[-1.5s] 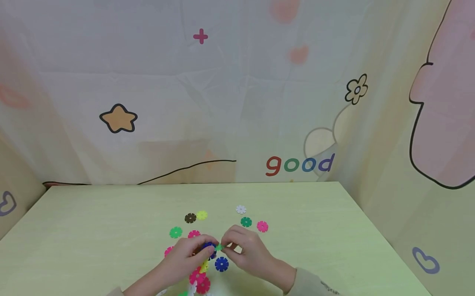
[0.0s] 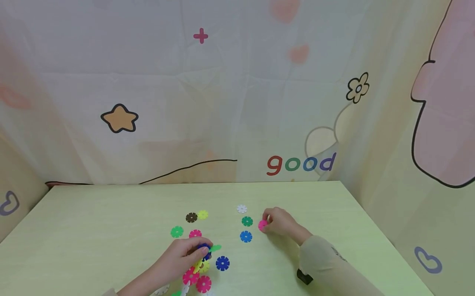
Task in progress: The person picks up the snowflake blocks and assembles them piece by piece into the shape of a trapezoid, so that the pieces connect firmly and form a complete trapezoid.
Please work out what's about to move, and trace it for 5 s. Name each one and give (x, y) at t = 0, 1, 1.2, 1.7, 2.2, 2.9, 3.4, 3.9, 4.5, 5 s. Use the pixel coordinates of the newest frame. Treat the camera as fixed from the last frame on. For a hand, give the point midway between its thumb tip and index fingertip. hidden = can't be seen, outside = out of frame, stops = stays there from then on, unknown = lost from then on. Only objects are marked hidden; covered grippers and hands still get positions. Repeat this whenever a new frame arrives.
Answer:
multicolored snowflake block chain: (197, 269) (198, 268) (199, 269) (200, 269) (199, 273) (196, 277) (198, 275) (195, 277) (189, 256) (187, 255)
green snowflake block: (215, 248) (217, 249) (219, 251) (219, 252) (216, 256) (213, 259) (215, 256) (213, 257) (203, 251) (199, 251)
pink snowflake block: (263, 225) (240, 239) (234, 243) (230, 246) (227, 251) (222, 254) (225, 251) (221, 253) (214, 246) (211, 247)
left hand: (218, 242) (220, 243) (221, 244) (221, 245) (223, 249) (221, 252) (223, 248) (225, 249) (216, 245) (213, 245)
right hand: (264, 221) (243, 231) (238, 235) (234, 238) (231, 241) (227, 245) (229, 241) (226, 243) (231, 242) (226, 250)

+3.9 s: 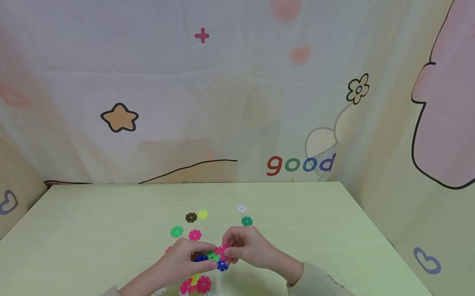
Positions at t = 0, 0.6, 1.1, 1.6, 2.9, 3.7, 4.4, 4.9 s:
multicolored snowflake block chain: (195, 277) (189, 256) (187, 256) (187, 257) (189, 258) (192, 261) (193, 264) (194, 265)
green snowflake block: (213, 257) (203, 251) (199, 252) (199, 253) (201, 255) (204, 258) (204, 261) (204, 262)
pink snowflake block: (221, 253) (214, 246) (211, 248) (210, 249) (213, 250) (215, 254) (215, 256) (215, 257)
dark blue snowflake block: (223, 265) (223, 265) (223, 265) (224, 264) (237, 243) (229, 249) (228, 252) (225, 253)
left hand: (225, 249) (216, 245) (213, 246) (213, 246) (216, 249) (218, 252) (218, 256) (219, 257)
right hand: (226, 243) (231, 242) (226, 251) (227, 257) (241, 233) (231, 237) (230, 239) (228, 241)

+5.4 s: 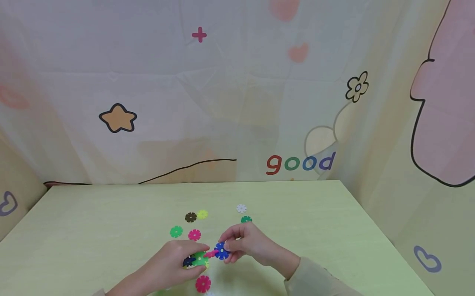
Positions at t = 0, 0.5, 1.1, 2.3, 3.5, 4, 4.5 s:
multicolored snowflake block chain: (190, 261) (190, 261) (186, 258) (161, 253) (157, 254) (158, 254) (160, 250)
green snowflake block: (200, 259) (198, 258) (194, 256) (168, 251) (165, 251) (166, 253) (167, 246)
pink snowflake block: (211, 254) (209, 252) (205, 251) (178, 247) (175, 247) (175, 248) (176, 240)
dark blue snowflake block: (222, 251) (220, 249) (216, 248) (190, 242) (187, 244) (187, 244) (187, 235)
left hand: (215, 253) (220, 250) (216, 250) (192, 243) (187, 245) (189, 244) (190, 237)
right hand: (225, 238) (223, 236) (226, 234) (215, 277) (210, 291) (214, 292) (218, 286)

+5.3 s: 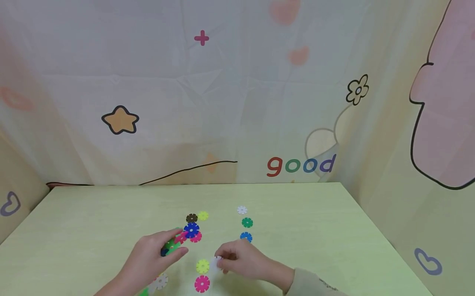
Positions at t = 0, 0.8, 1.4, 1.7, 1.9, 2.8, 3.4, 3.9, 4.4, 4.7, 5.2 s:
multicolored snowflake block chain: (168, 249) (173, 252) (176, 254) (176, 254) (176, 254) (186, 255) (191, 271) (199, 270) (202, 272) stops
green snowflake block: (172, 244) (179, 247) (183, 250) (183, 251) (183, 251) (189, 252) (193, 258) (199, 260) (202, 261) stops
pink snowflake block: (181, 238) (188, 239) (191, 242) (193, 243) (193, 244) (195, 241) (195, 243) (201, 248) stops
dark blue snowflake block: (191, 230) (199, 233) (203, 236) (204, 237) (204, 238) (204, 233) (201, 234) stops
white snowflake block: (216, 264) (215, 249) (213, 246) (212, 246) (213, 246) (211, 241) stops
left hand: (195, 234) (201, 238) (205, 239) (205, 241) (205, 241) (209, 234) (211, 232) (207, 229) stops
right hand: (220, 256) (220, 241) (218, 237) (218, 237) (218, 237) (217, 233) (216, 234) (217, 235) (217, 237) stops

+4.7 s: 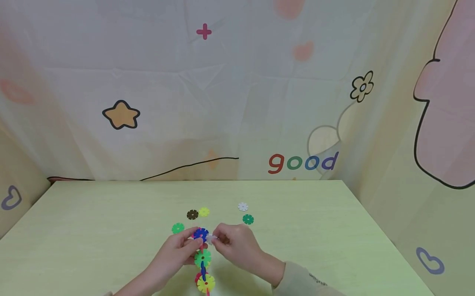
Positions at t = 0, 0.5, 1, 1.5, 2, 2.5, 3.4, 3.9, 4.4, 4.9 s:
multicolored snowflake block chain: (203, 269) (205, 268) (206, 269) (201, 269) (196, 269) (192, 275) (193, 282) stops
green snowflake block: (203, 258) (204, 256) (205, 257) (201, 257) (197, 259) (194, 263) (194, 275) (191, 279) (192, 278) (194, 276)
pink snowflake block: (204, 246) (204, 245) (205, 246) (203, 245) (199, 245) (195, 251) (193, 263) (189, 268) (190, 267) (193, 266)
dark blue snowflake block: (201, 235) (200, 233) (202, 234) (200, 233) (200, 233) (198, 239) (195, 251) stops
white snowflake block: (211, 239) (210, 238) (209, 239) (207, 238) (204, 238) (201, 246) (198, 258) (197, 263) (199, 261) (199, 260)
left hand: (208, 227) (208, 226) (209, 227) (208, 225) (205, 225) (203, 231) (201, 246) (203, 244) stops
right hand: (216, 235) (215, 235) (214, 236) (212, 237) (212, 239) (208, 246) (207, 257) stops

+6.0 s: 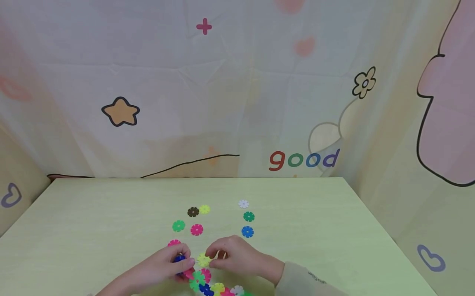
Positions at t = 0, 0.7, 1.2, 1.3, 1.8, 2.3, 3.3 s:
multicolored snowflake block chain: (206, 289) (182, 291) (185, 290) (185, 290) (186, 282) (175, 273) (174, 279)
green snowflake block: (197, 281) (178, 290) (179, 286) (180, 283) (181, 270) (175, 259) (176, 268)
pink snowflake block: (189, 274) (171, 284) (173, 276) (174, 274) (175, 261) (174, 249) (175, 258)
dark blue snowflake block: (180, 261) (164, 268) (166, 263) (167, 259) (171, 245) (173, 232) (178, 241)
white snowflake block: hidden (177, 272) (177, 267) (178, 264) (183, 251) (180, 242) (184, 252)
pink snowflake block: (205, 276) (203, 277) (211, 273) (213, 271) (226, 260) (229, 259) (224, 250)
left hand: (200, 255) (186, 261) (188, 254) (189, 251) (190, 235) (187, 224) (190, 231)
right hand: (212, 255) (206, 272) (213, 269) (216, 267) (226, 257) (229, 254) (226, 244)

